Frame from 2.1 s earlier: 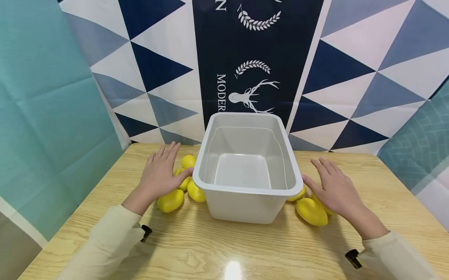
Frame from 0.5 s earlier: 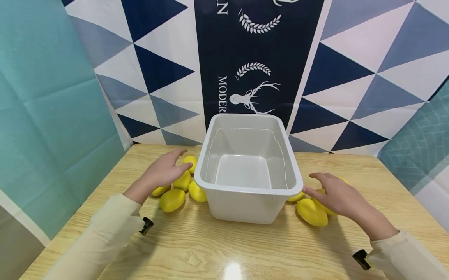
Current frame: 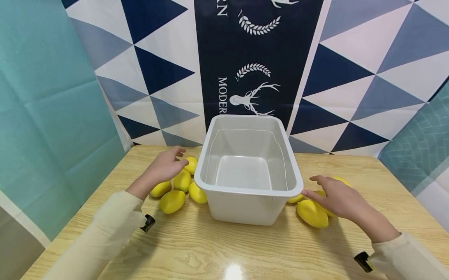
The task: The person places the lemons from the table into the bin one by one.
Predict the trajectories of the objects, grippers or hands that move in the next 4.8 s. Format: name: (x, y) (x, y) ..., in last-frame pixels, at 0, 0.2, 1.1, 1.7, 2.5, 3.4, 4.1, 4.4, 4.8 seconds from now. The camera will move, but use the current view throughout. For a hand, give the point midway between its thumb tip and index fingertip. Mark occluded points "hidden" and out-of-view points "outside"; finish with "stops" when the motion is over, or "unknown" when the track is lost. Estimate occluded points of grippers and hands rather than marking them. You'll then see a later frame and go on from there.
left hand: (193, 155) (194, 153) (205, 147) (207, 139) (211, 137) (216, 140) (216, 144) stops
right hand: (313, 186) (313, 189) (315, 198) (316, 202) (318, 208) (316, 210) stops

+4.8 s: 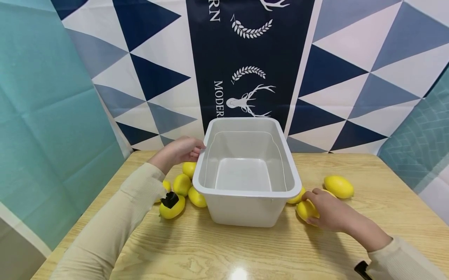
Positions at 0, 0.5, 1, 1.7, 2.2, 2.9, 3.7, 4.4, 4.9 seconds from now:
yellow lemon: (310, 212) (310, 213) (310, 212) (309, 213) (310, 215) (310, 218) (305, 222) (303, 224) (301, 223)
right hand: (312, 213) (312, 214) (311, 214) (310, 213) (308, 217) (309, 218) (303, 224) (302, 227) (300, 225)

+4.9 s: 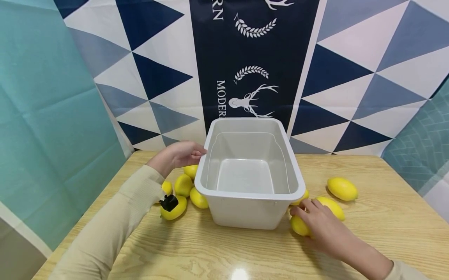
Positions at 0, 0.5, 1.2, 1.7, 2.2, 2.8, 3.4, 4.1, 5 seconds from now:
yellow lemon: (304, 225) (306, 219) (313, 204) (318, 192) (318, 182) (316, 174) (315, 166) (313, 155) (300, 144)
right hand: (303, 227) (305, 220) (314, 204) (318, 194) (320, 185) (319, 179) (317, 171) (316, 159) (302, 149)

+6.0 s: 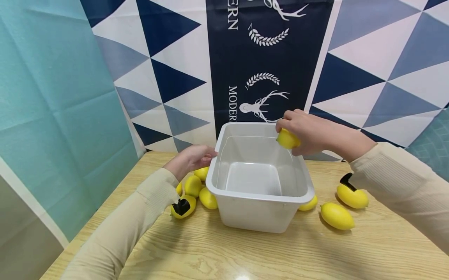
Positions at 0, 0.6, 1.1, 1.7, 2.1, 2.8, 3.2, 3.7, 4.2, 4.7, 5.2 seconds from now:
yellow lemon: (290, 139) (276, 137) (274, 136) (269, 133) (264, 130) (248, 135) (254, 138) (249, 144) (247, 148) (239, 164) (239, 164)
right hand: (293, 145) (281, 143) (277, 140) (272, 137) (266, 134) (259, 138) (258, 143) (252, 148) (248, 152) (249, 149) (262, 136)

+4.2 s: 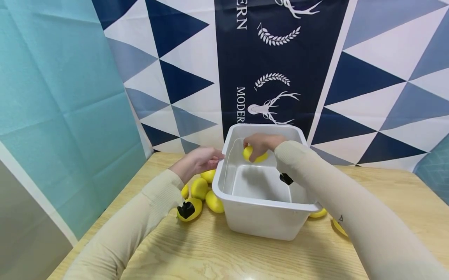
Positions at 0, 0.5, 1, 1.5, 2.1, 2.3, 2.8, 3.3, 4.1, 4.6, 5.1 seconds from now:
yellow lemon: (255, 153) (243, 171) stops
right hand: (256, 155) (257, 151) (271, 138) (284, 136) (298, 142) (305, 145) (328, 152) (341, 168) (347, 182) (351, 194) (350, 208)

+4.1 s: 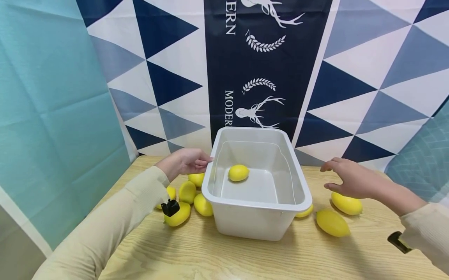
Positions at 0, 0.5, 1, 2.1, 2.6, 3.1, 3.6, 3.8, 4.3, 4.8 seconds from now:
yellow lemon: (333, 222) (333, 222) (333, 222) (330, 222) (330, 220) (329, 219) (332, 218) (331, 213) (329, 199) (326, 186)
right hand: (329, 181) (333, 193) (332, 206) (330, 219) (329, 219) (328, 219) (332, 218) (333, 213) (331, 200) (328, 188)

